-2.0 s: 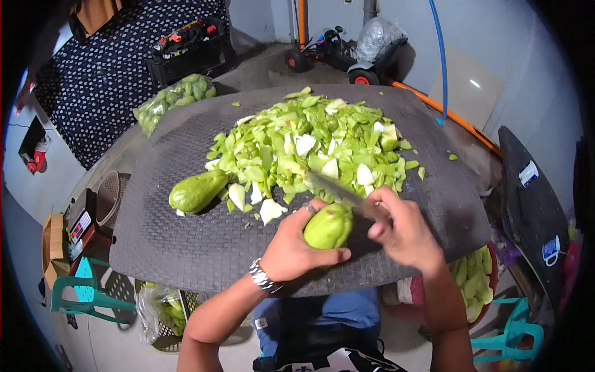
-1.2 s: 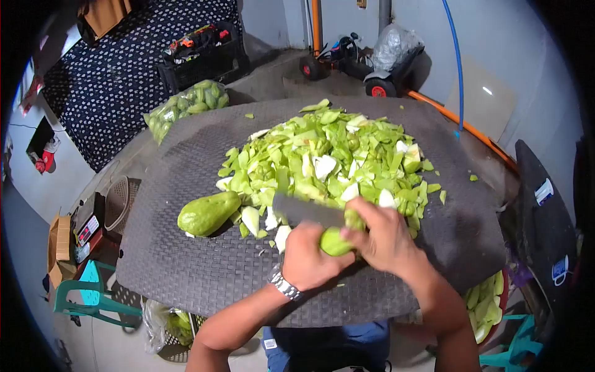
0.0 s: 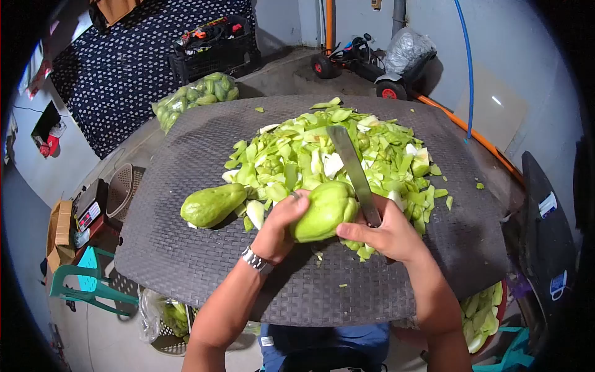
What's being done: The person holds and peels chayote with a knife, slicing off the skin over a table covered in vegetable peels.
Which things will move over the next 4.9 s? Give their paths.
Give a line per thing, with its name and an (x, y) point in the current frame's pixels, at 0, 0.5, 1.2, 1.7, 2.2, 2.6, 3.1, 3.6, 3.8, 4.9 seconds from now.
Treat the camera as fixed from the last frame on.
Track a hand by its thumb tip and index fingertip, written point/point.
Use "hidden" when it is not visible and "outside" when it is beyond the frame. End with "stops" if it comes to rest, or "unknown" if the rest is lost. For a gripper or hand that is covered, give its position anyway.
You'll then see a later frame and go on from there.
green chayote: (324, 212) (319, 209) (349, 251) (316, 216) (324, 215) (325, 224) (335, 233) (327, 225) (312, 214) (330, 212)
broad-bladed kitchen knife: (355, 177) (306, 236) (328, 189) (350, 173) (309, 244) (307, 251) (311, 225) (325, 180) (351, 173) (314, 226)
left hand: (306, 202)/(323, 190) (338, 228)/(317, 195) (351, 275)/(348, 222) (312, 215)/(320, 197) (331, 230)/(324, 201) (332, 239)/(328, 210) (347, 254)/(328, 207) (334, 241)/(318, 194) (331, 235)/(314, 193) (340, 250)/(335, 219)
right hand: (337, 229)/(341, 210) (318, 258)/(340, 185) (352, 211)/(353, 205) (377, 184)/(383, 185) (328, 265)/(344, 188) (325, 265)/(341, 192) (332, 243)/(342, 210) (349, 201)/(336, 208) (362, 191)/(360, 197) (332, 246)/(344, 196)

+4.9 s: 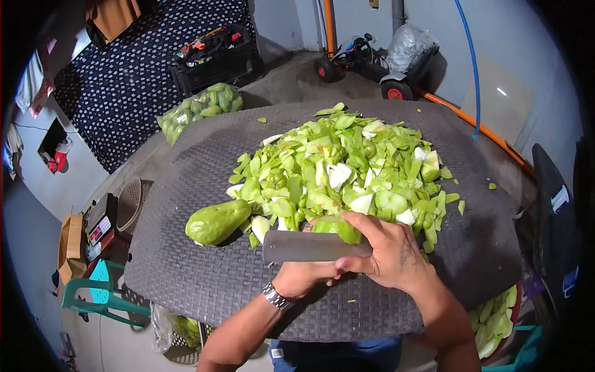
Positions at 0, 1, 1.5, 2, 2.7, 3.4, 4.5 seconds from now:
green chayote: (335, 229) (327, 233) (335, 232) (311, 230) (314, 240) stops
broad-bladed kitchen knife: (316, 246) (367, 182) (355, 200) (314, 257) (304, 273) (305, 278) (385, 177)
left hand: (345, 268)/(341, 235) (299, 210)/(331, 209) (302, 216)/(336, 210) (285, 211)/(319, 214) (293, 211)/(322, 212) (296, 210)/(329, 210) (290, 213)/(321, 214)
right hand: (335, 267)/(348, 212) (396, 192)/(402, 189) (353, 241)/(362, 219) (327, 280)/(362, 247) (317, 294)/(351, 255) (321, 294)/(355, 257) (402, 183)/(398, 225)

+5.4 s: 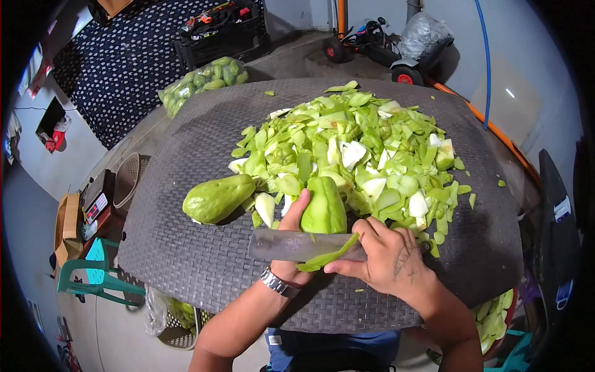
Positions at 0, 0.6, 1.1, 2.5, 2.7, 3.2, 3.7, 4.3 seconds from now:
broad-bladed kitchen knife: (309, 246) (316, 246) (322, 241) (311, 251) (309, 251) (309, 248) (328, 228) (403, 167)
left hand: (301, 194)/(329, 191) (310, 195)/(340, 194) (310, 195)/(341, 196) (301, 193)/(330, 194) (304, 193)/(335, 193) (306, 197)/(337, 197) (300, 203)/(327, 200) (290, 188)/(325, 186)
right hand: (326, 273)/(357, 235) (333, 270)/(366, 231) (343, 264)/(372, 229) (329, 275)/(368, 239) (325, 275)/(363, 237) (325, 270)/(363, 233) (346, 250)/(381, 223) (426, 168)/(407, 221)

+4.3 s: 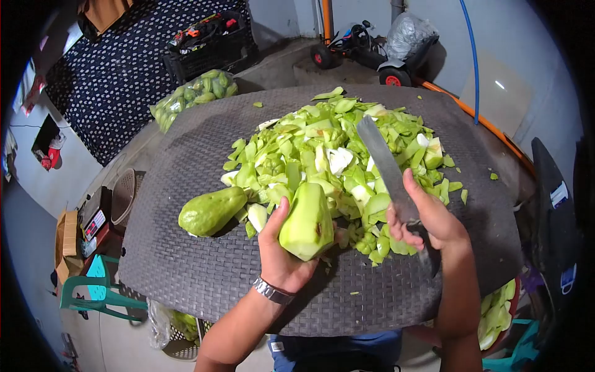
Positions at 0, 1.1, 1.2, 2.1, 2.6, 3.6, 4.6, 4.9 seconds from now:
green chayote: (307, 221) (317, 233) (317, 225) (314, 222) (314, 218) (310, 219) (328, 233) (328, 227)
broad-bladed kitchen knife: (388, 170) (334, 207) (366, 176) (298, 261) (300, 255) (368, 161) (365, 169) (332, 197)
left hand: (278, 198)/(313, 194) (292, 205)/(324, 205) (291, 202)/(327, 201) (285, 202)/(316, 199) (287, 200)/(318, 196) (294, 199)/(317, 197) (304, 207)/(337, 209) (339, 238)/(333, 206)
right hand: (410, 169)/(396, 223) (349, 228)/(384, 213) (381, 195)/(406, 202) (314, 284)/(354, 250) (316, 277)/(353, 240) (386, 188)/(403, 207) (384, 191)/(405, 210) (353, 224)/(382, 227)

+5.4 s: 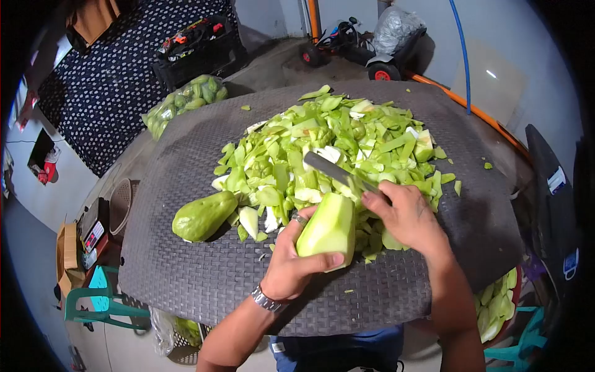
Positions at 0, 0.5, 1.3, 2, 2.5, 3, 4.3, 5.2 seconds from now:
green chayote: (327, 231) (309, 218) (306, 217) (304, 215) (301, 220) (316, 227) (298, 226) (310, 226)
broad-bladed kitchen knife: (342, 176) (303, 226) (382, 132) (298, 237) (289, 257) (293, 249) (279, 263) (286, 254)
left hand: (341, 260)/(329, 209) (294, 219)/(302, 205) (287, 207)/(308, 195) (275, 204)/(308, 201) (275, 201)/(313, 192) (290, 211)/(324, 203) (271, 203)/(314, 194) (284, 205)/(320, 204)
right hand: (362, 198)/(384, 206) (324, 248)/(354, 231) (400, 163)/(413, 194) (320, 260)/(339, 219) (311, 282)/(320, 206) (317, 274)/(330, 187) (299, 286)/(315, 204) (309, 278)/(323, 199)

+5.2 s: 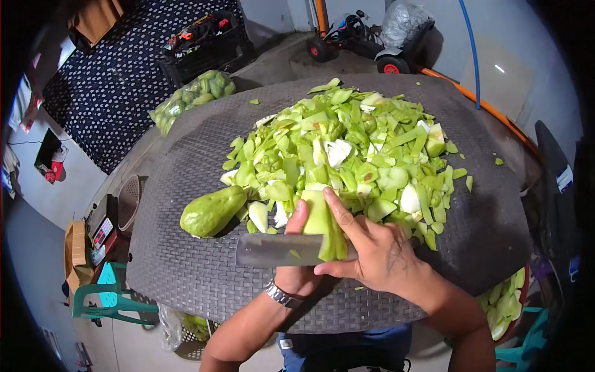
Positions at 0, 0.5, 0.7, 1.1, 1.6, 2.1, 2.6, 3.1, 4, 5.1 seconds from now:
green chayote: (321, 221) (332, 230) (321, 222) (327, 220) (334, 230) (321, 230) (306, 223) (307, 211) (309, 215) (327, 235)
broad-bladed kitchen knife: (296, 250) (307, 232) (299, 258) (301, 248) (305, 239) (369, 163) (290, 264) (295, 236) (297, 243) (311, 214)
left hand: (294, 200)/(331, 199) (306, 204)/(341, 201) (296, 199)/(334, 195) (307, 204)/(337, 201) (308, 202)/(340, 202) (290, 200)/(334, 197) (286, 198)/(317, 193) (289, 207)/(313, 200) (288, 200)/(316, 192) (306, 217)/(331, 205)
right hand: (319, 276)/(334, 194) (334, 260)/(359, 181) (323, 273)/(348, 185) (323, 265)/(349, 181) (330, 258)/(350, 190) (390, 183)/(405, 167) (310, 286)/(319, 206) (318, 262)/(324, 205) (323, 270)/(324, 204) (348, 232)/(345, 183)

